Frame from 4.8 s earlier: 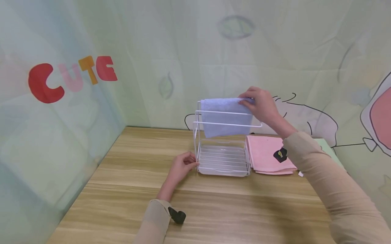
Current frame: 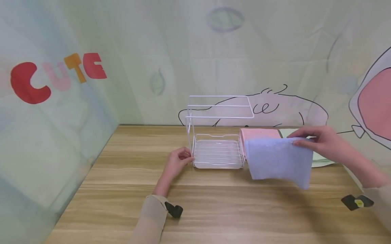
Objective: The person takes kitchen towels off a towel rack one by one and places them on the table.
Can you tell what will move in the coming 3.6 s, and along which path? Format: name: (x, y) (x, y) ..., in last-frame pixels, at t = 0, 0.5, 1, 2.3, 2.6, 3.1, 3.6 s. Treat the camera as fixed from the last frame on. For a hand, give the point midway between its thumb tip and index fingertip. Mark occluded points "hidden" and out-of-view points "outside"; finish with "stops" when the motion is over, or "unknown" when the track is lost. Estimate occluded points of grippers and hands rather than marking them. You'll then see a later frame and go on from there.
light blue towel: (280, 160) (280, 184) (278, 190) stops
right hand: (282, 141) (282, 161) (274, 164) (278, 166) stops

